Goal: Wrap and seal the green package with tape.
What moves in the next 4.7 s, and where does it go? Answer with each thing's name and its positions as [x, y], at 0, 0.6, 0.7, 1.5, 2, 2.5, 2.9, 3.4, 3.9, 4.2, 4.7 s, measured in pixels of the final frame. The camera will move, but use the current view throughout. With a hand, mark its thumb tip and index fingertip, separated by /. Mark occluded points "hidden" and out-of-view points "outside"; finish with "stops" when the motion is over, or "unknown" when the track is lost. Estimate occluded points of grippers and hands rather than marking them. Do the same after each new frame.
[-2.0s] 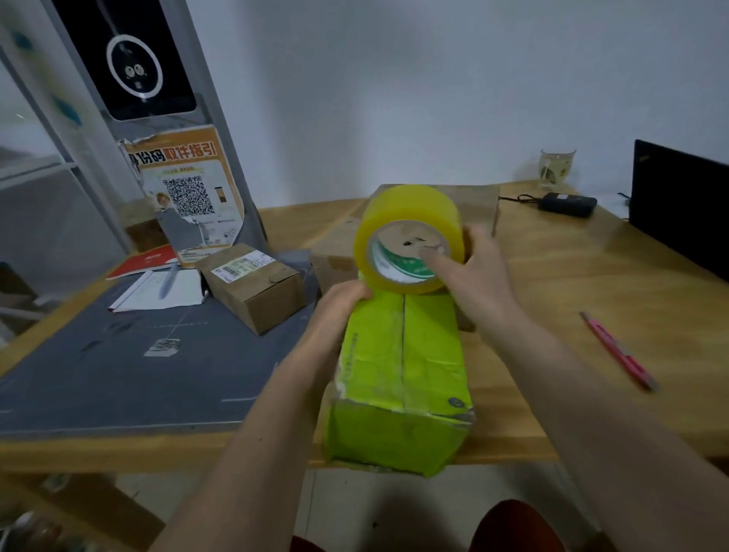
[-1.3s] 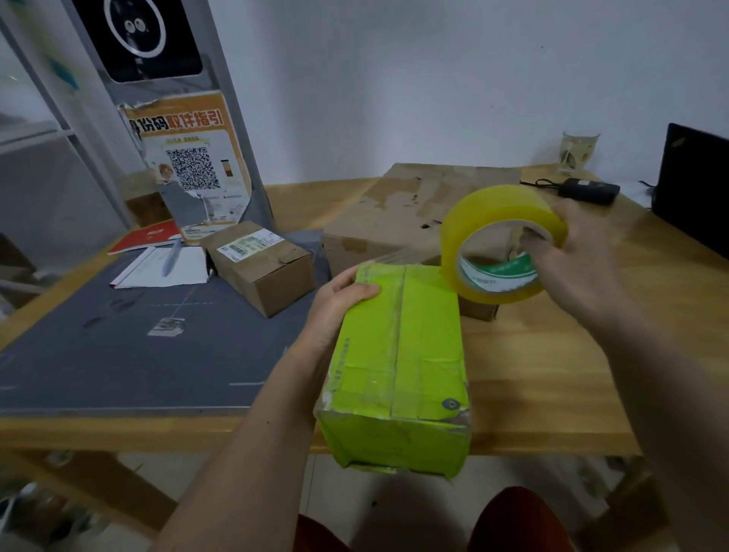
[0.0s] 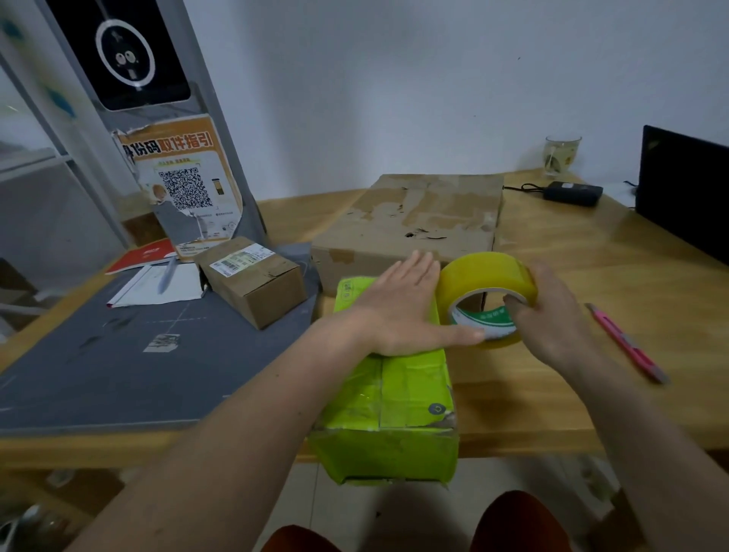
lime green cardboard package: [385, 381] [371, 376] [381, 367] [445, 354] [476, 344] stops
yellowish roll of packing tape: [485, 299] [455, 277] [447, 251] [399, 252] [416, 256] [417, 248] [420, 248] [426, 251] [397, 243] stops
pink utility knife: [627, 343] [627, 343] [627, 343] [627, 343] [627, 343] [609, 324] [602, 317] [590, 234] [507, 317] [477, 325] [439, 311]
left hand: [478, 332]/[438, 256] [426, 298]/[388, 262] [406, 279]/[369, 243] [412, 345]/[365, 360] [455, 332]/[362, 294] [463, 292]/[428, 269] [473, 291]/[439, 271] [452, 304]/[447, 266] [427, 289]/[414, 262] [434, 288]/[418, 255] [433, 283]/[423, 252]
right hand: [508, 295]/[509, 278] [448, 298]/[456, 300] [434, 270]/[432, 293] [407, 247]/[416, 253] [420, 240]/[426, 235] [531, 232]/[521, 222] [601, 324]/[616, 323] [565, 232]/[571, 242] [493, 321]/[487, 304] [483, 325]/[474, 315] [473, 306]/[442, 290]

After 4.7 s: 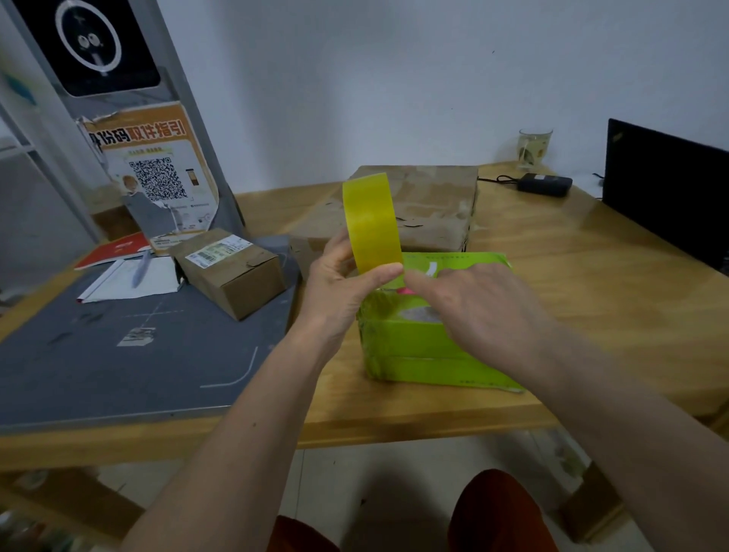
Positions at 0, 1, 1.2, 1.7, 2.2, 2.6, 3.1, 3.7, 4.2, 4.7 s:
lime green cardboard package: [435, 326] [435, 326] [435, 326] [435, 326] [435, 326] [437, 320] [437, 331] [430, 345] [414, 314] [403, 329]
yellowish roll of packing tape: [372, 225] [336, 209] [322, 212] [292, 234] [291, 243] [296, 249] [333, 283] [331, 268] [325, 238] [372, 221]
pink utility knife: [410, 291] [542, 314] [530, 325] stops
left hand: [406, 265]/[396, 236] [374, 240]/[360, 223] [359, 239]/[348, 225] [333, 256]/[318, 241] [335, 268]/[319, 253] [341, 275]/[326, 257] [376, 319]/[360, 292] [372, 306]/[366, 288] [349, 262]/[350, 246] [359, 307]/[353, 258]
right hand: [445, 288]/[415, 274] [530, 319]/[533, 317] [571, 274]/[560, 261] [360, 356]/[369, 310] [349, 309]/[346, 267] [389, 282]/[373, 265] [489, 274]/[484, 278] [517, 315]/[506, 287] [480, 274]/[483, 253] [366, 214]/[368, 205]

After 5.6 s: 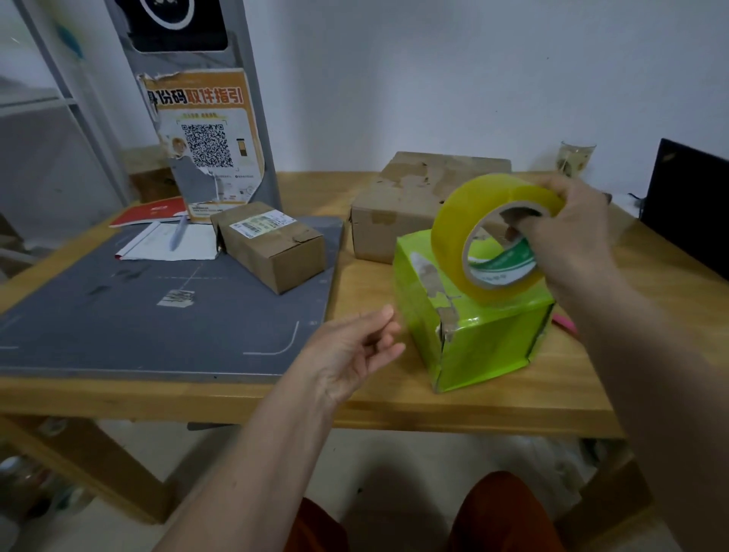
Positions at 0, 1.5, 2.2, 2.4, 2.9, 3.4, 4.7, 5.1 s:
lime green cardboard package: [469, 313] [469, 313] [476, 310] [445, 310] [443, 311] [444, 318] [445, 303] [439, 299]
yellowish roll of packing tape: [497, 238] [507, 260] [496, 254] [440, 260] [447, 265] [446, 264] [524, 250] [501, 249]
left hand: [399, 317]/[399, 321] [433, 328]/[440, 344] [478, 326]/[420, 283] [399, 302]/[392, 279] [433, 330]/[403, 292] [456, 325]/[396, 256] [498, 349]/[452, 262] [456, 345]/[431, 305]
right hand: [498, 211]/[509, 192] [518, 252]/[539, 262] [494, 261]/[510, 265] [450, 270]/[469, 271] [465, 270]/[463, 265] [463, 269]/[464, 261] [527, 259]/[521, 238] [503, 262]/[500, 247]

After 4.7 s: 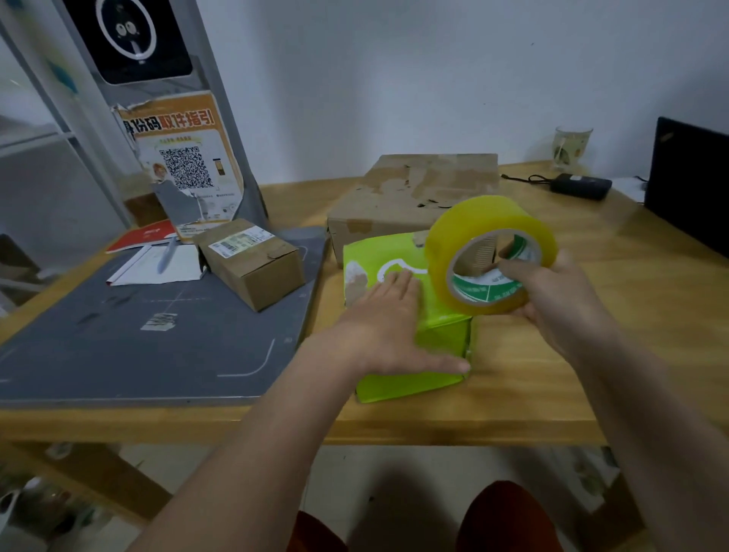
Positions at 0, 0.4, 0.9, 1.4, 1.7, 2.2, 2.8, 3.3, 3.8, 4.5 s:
lime green cardboard package: [408, 316] [402, 313] [404, 310] [402, 315] [423, 308] [424, 325] [423, 307] [419, 298] [414, 303] [383, 330]
yellowish roll of packing tape: [490, 255] [466, 255] [495, 254] [512, 297] [505, 226] [402, 245] [543, 262] [528, 287] [519, 285] [358, 275]
left hand: [465, 362]/[420, 271] [426, 359]/[397, 318] [431, 326]/[424, 311] [446, 330]/[405, 274] [442, 312]/[393, 266] [416, 323]/[380, 259] [407, 325]/[380, 271] [471, 314]/[455, 245] [440, 312]/[394, 242] [389, 345]/[342, 282]
right hand: [493, 264]/[487, 243] [468, 269]/[465, 253] [496, 265]/[497, 253] [498, 316]/[494, 299] [488, 255]/[482, 241] [417, 252]/[419, 240] [556, 255]/[554, 247] [541, 279]/[539, 268] [529, 287]/[530, 263] [376, 280]/[394, 280]

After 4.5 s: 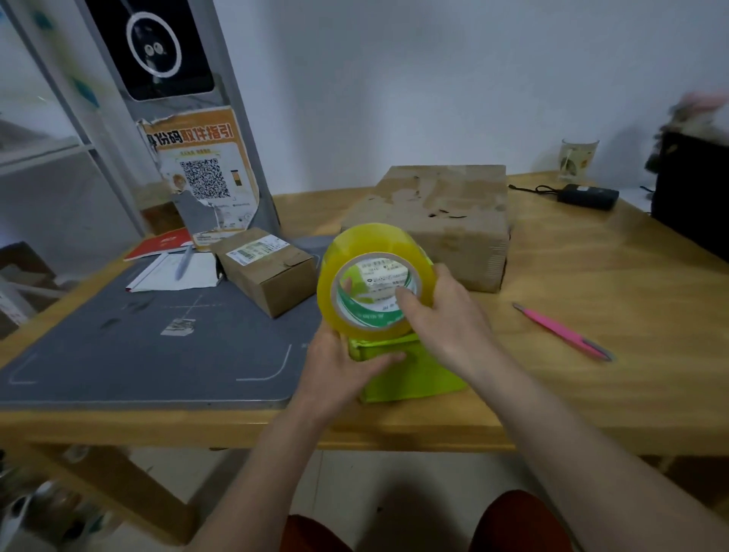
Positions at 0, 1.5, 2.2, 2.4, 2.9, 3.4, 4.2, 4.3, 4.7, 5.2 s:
lime green cardboard package: [399, 336] [401, 321] [408, 313] [410, 311] [407, 312] [407, 316] [404, 316] [405, 315] [401, 318] [420, 323]
yellowish roll of packing tape: [376, 282] [502, 265] [511, 274] [510, 271] [477, 265] [501, 269] [519, 281] [535, 289] [503, 311] [421, 256]
left hand: [407, 349]/[360, 288] [393, 362]/[361, 297] [441, 377]/[389, 297] [473, 350]/[417, 273] [482, 360]/[445, 286] [426, 352]/[382, 284] [457, 328]/[447, 281] [456, 328]/[448, 282] [447, 336]/[388, 277] [435, 331]/[373, 271]
right hand: [394, 287]/[411, 287] [529, 244]/[518, 209] [518, 271]/[518, 254] [517, 260]/[521, 248] [475, 273]/[481, 253] [499, 285]/[498, 266] [517, 295]/[521, 284] [527, 302]/[534, 289] [495, 327]/[496, 314] [435, 247]/[438, 218]

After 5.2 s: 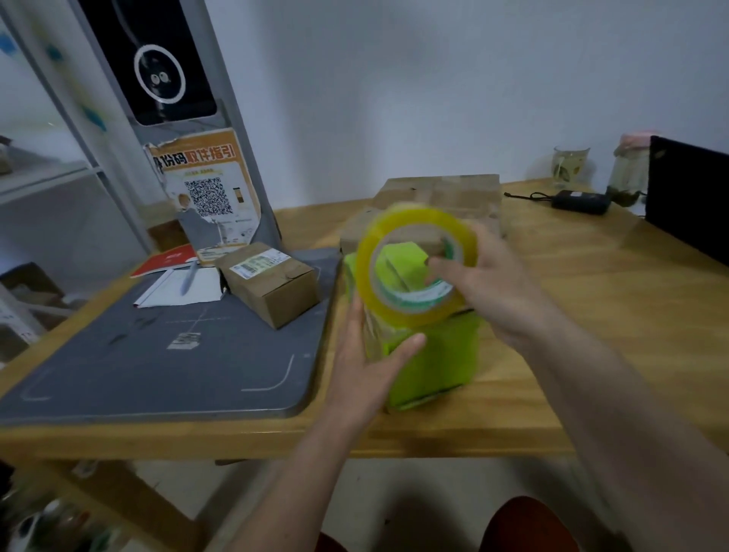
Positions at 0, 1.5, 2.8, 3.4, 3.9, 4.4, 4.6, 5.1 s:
lime green cardboard package: [416, 330] [404, 319] [407, 358] [412, 351] stops
yellowish roll of packing tape: [415, 265] [500, 290] [472, 292] [485, 243] [479, 251] [464, 257] stops
pink utility knife: [570, 337] [570, 337] [570, 337] [570, 337] [570, 337] [538, 338] [554, 336] [557, 365]
left hand: [429, 337]/[370, 281] [424, 343]/[389, 306] [479, 364]/[433, 273] [504, 382]/[474, 302] [508, 288]/[480, 244] [499, 295]/[464, 244] [496, 290]/[462, 246] [495, 286]/[462, 247]
right hand: [427, 256]/[429, 229] [482, 310]/[462, 312] [455, 282]/[443, 270] [470, 227]/[458, 200] [476, 226]/[470, 184] [561, 349]/[541, 333] [575, 358]/[549, 336] [587, 369]/[586, 406]

